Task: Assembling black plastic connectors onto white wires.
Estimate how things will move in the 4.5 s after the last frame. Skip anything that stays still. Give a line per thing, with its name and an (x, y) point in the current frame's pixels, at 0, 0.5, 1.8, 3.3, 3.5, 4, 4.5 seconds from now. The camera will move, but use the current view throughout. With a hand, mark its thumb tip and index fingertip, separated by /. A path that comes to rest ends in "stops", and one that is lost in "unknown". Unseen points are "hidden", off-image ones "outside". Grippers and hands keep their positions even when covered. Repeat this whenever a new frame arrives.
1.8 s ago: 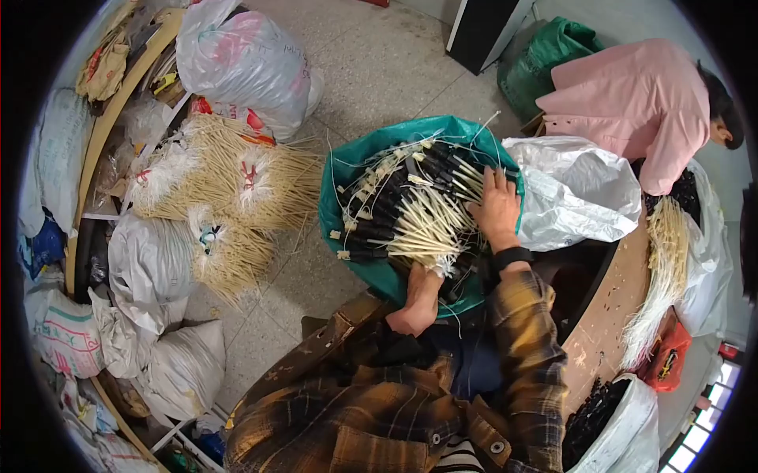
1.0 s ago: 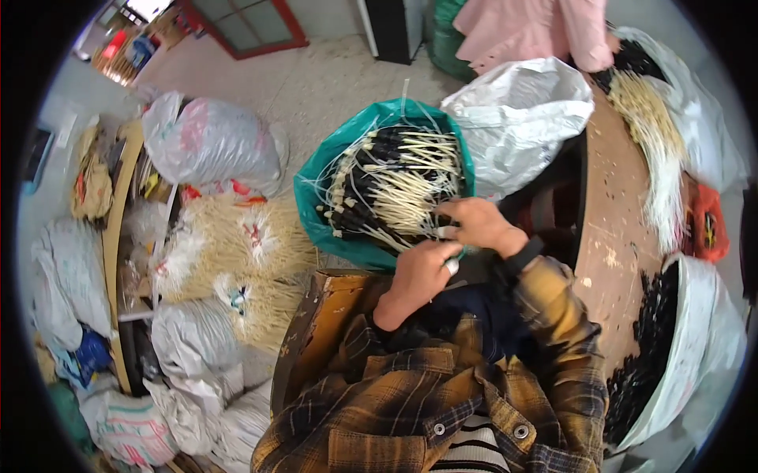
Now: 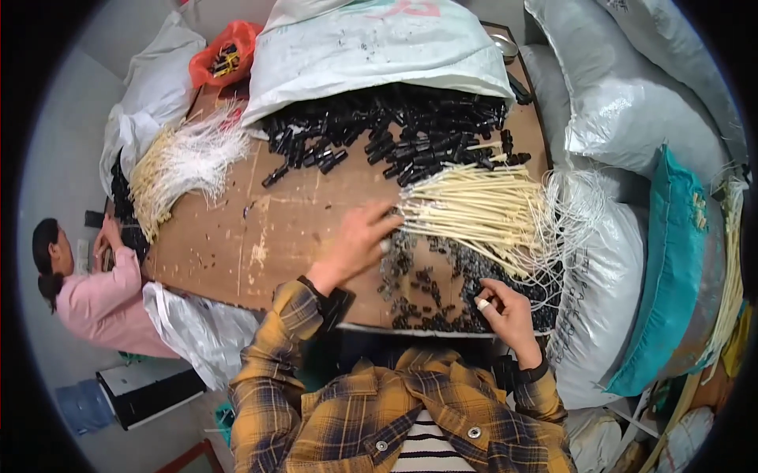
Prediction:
black plastic connector: hidden hidden (330, 252) hidden (360, 252) (389, 265) (405, 279)
cream-sleeved white wire: hidden hidden (441, 242) (361, 275) (367, 247) (364, 278) (343, 292)
left hand: (382, 240)/(402, 217) (340, 140)/(328, 109) (338, 260)/(342, 236) (421, 283)/(449, 274) (360, 266)/(359, 258) (380, 277)/(389, 256) (396, 292)/(410, 273)
right hand: (481, 301)/(483, 282) (492, 146)/(494, 126) (468, 263)/(464, 252) (436, 274)/(436, 244) (509, 265)/(507, 267) (419, 283)/(415, 271) (410, 285)/(405, 274)

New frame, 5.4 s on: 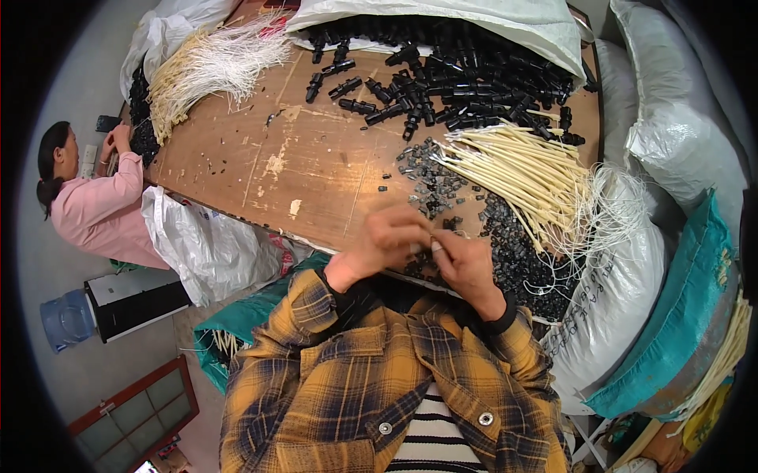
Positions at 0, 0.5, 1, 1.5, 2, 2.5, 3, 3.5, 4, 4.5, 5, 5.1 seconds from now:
black plastic connector: (441, 229) (445, 230) (445, 219) (447, 230) (436, 226) (356, 185) (295, 156) (284, 165) stops
cream-sleeved white wire: (397, 228) (413, 229) (386, 196) (389, 186) (366, 229) (360, 220) (294, 174) (280, 195) stops
black plastic connector: hidden hidden hidden hidden hidden hidden hidden (389, 129) (384, 167) (391, 185) (405, 196) (418, 198)
cream-sleeved white wire: hidden hidden hidden hidden hidden hidden hidden (475, 197) (450, 207) (402, 176) (420, 189) (432, 189)
left hand: (405, 231)/(424, 229) (402, 188)/(410, 185) (439, 219)/(444, 215) (447, 222)/(471, 199) (428, 232)/(443, 215) (424, 228)/(438, 217) (299, 165)/(288, 144) (384, 141)/(379, 129) (390, 173)/(400, 161) (400, 199)/(403, 191) (407, 213)/(415, 202) (425, 220)/(433, 211)
right hand: (437, 242)/(432, 233) (458, 226)/(456, 224) (453, 221)/(456, 215) (461, 225)/(456, 220) (464, 243)/(449, 220) (439, 233)/(445, 222) (425, 263)/(426, 239) (508, 220)/(511, 216) (486, 241)/(485, 227) (457, 251)/(460, 243) (455, 227)/(457, 215) (449, 231)/(449, 221)

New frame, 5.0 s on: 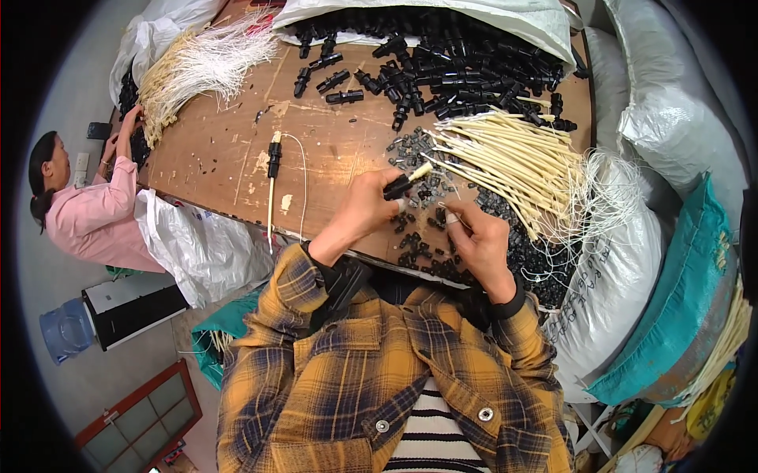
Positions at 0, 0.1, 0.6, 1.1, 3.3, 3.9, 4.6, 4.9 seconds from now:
black plastic connector: (397, 187) (410, 188) (415, 199) (430, 217) (429, 219) (423, 218) (436, 214) (349, 178)
cream-sleeved white wire: (411, 179) (423, 179) (363, 207) (362, 211) (359, 219) (355, 221) (357, 221) (316, 197)
left hand: (399, 204)/(407, 192) (417, 210)/(425, 200) (393, 206)/(413, 190) (415, 226)/(435, 207) (419, 201)/(430, 192) (415, 207)/(422, 195) (423, 223)/(431, 208) (360, 187)/(362, 172)
right hand: (449, 215)/(449, 203) (442, 219)/(441, 209) (447, 214)/(447, 205) (435, 225)/(431, 212) (440, 210)/(434, 205) (436, 226)/(437, 214) (440, 223)/(445, 211) (458, 202)/(457, 195)

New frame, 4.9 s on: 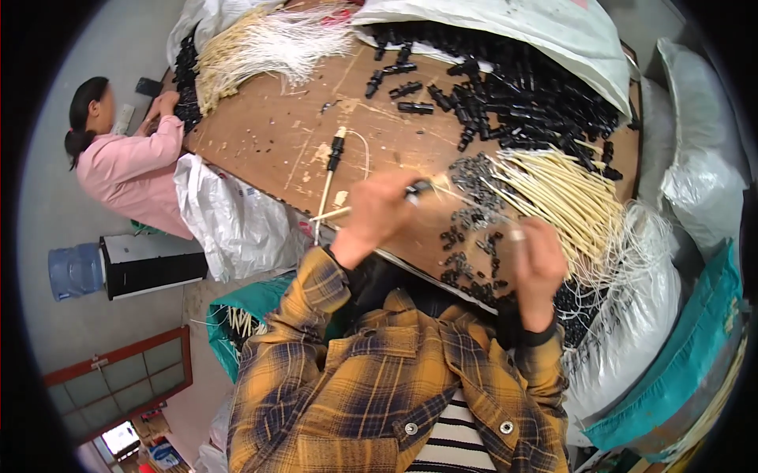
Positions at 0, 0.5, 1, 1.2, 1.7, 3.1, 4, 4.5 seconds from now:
black plastic connector: (416, 188) (337, 140) stops
cream-sleeved white wire: (381, 200) (327, 168) stops
black plastic connector: hidden hidden (435, 130) (447, 158) (507, 231) (476, 226) (491, 240) hidden
cream-sleeved white wire: hidden hidden (515, 211) (511, 192) (433, 201) (415, 220) (460, 234) (437, 227)
left hand: (420, 198)/(424, 184) (339, 151)/(329, 122) (430, 137)/(437, 127) (444, 168)/(454, 161) (488, 228)/(500, 222) (470, 237)/(488, 222) (440, 169)/(451, 156) (490, 237)/(510, 234)
right hand: (509, 231)/(510, 224) (506, 245)/(507, 233) (552, 244)/(555, 239) (534, 237)/(536, 228) (509, 230)/(513, 234) (487, 240)/(489, 231) (505, 239)/(502, 238) (496, 233)/(492, 227)

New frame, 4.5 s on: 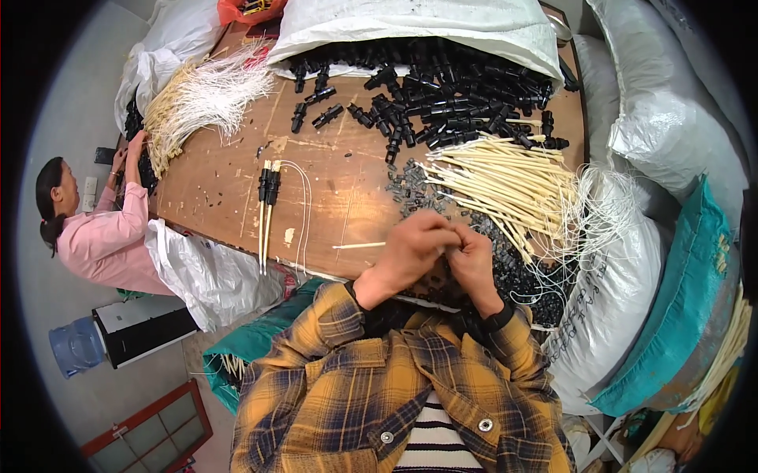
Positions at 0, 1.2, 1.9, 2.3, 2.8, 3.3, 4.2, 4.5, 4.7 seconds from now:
black plastic connector: hidden (418, 238) (310, 207) (276, 183) (273, 189) stops
cream-sleeved white wire: (379, 245) (350, 256) (289, 216) (276, 211) (268, 220) stops
black plastic connector: hidden hidden hidden hidden (383, 152) (383, 202) (407, 218) (401, 216) (409, 228)
cream-sleeved white wire: hidden hidden hidden hidden (463, 227) (435, 218) (427, 198) (423, 194) (431, 214)
left hand: (436, 241)/(454, 234) (418, 247)/(426, 235) (310, 210)/(316, 194) (281, 186)/(274, 160) (380, 164)/(374, 155) (375, 212)/(394, 195) (408, 223)/(409, 218) (407, 231)/(412, 218) (410, 239)/(417, 224)
right hand: (443, 235)/(438, 229) (447, 249)/(437, 233) (425, 229)/(419, 218) (449, 242)/(450, 230) (512, 233)/(515, 227) (460, 236)/(456, 220) (422, 254)/(436, 246) (427, 252)/(434, 238) (433, 251)/(436, 241)

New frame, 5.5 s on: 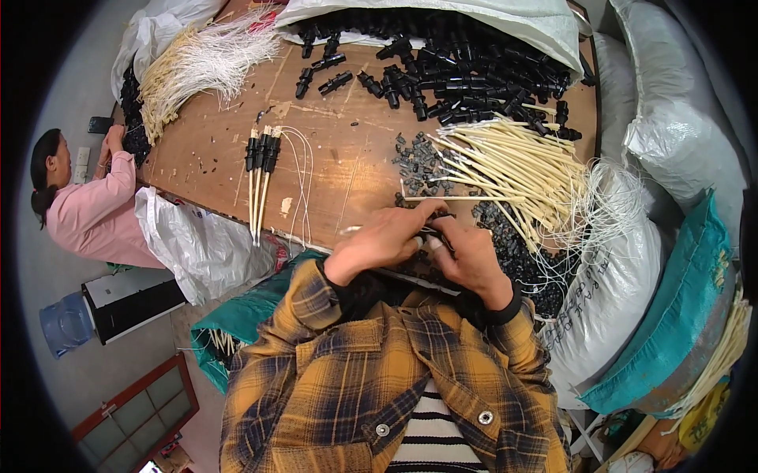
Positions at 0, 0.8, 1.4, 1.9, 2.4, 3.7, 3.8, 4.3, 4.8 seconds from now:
black plastic connector: (434, 225) (440, 226) (440, 221) (437, 213) (432, 222) (436, 219) (391, 194) (286, 160) (286, 160)
cream-sleeved white wire: (358, 229) (409, 225) (413, 216) (396, 188) (364, 226) (359, 215) (364, 203) (282, 191) (282, 191)
cream-sleeved white wire: (457, 197) (457, 197) (457, 197) (457, 197) (457, 197) (457, 197) (457, 197) (455, 198) (469, 157)
left hand: (413, 235)/(437, 206) (371, 174)/(384, 164) (412, 198)/(425, 181) (433, 216)/(442, 200) (425, 205)/(430, 198) (413, 218)/(429, 205) (384, 196)/(392, 185) (379, 128)/(384, 106) (381, 126)/(390, 109)
right hand: (436, 232)/(438, 225) (456, 222)/(453, 216) (456, 213)/(449, 211) (447, 214)/(449, 206) (441, 231)/(440, 215) (441, 225)/(453, 215) (457, 217)/(463, 206) (488, 207)/(491, 200) (491, 206)/(492, 199)

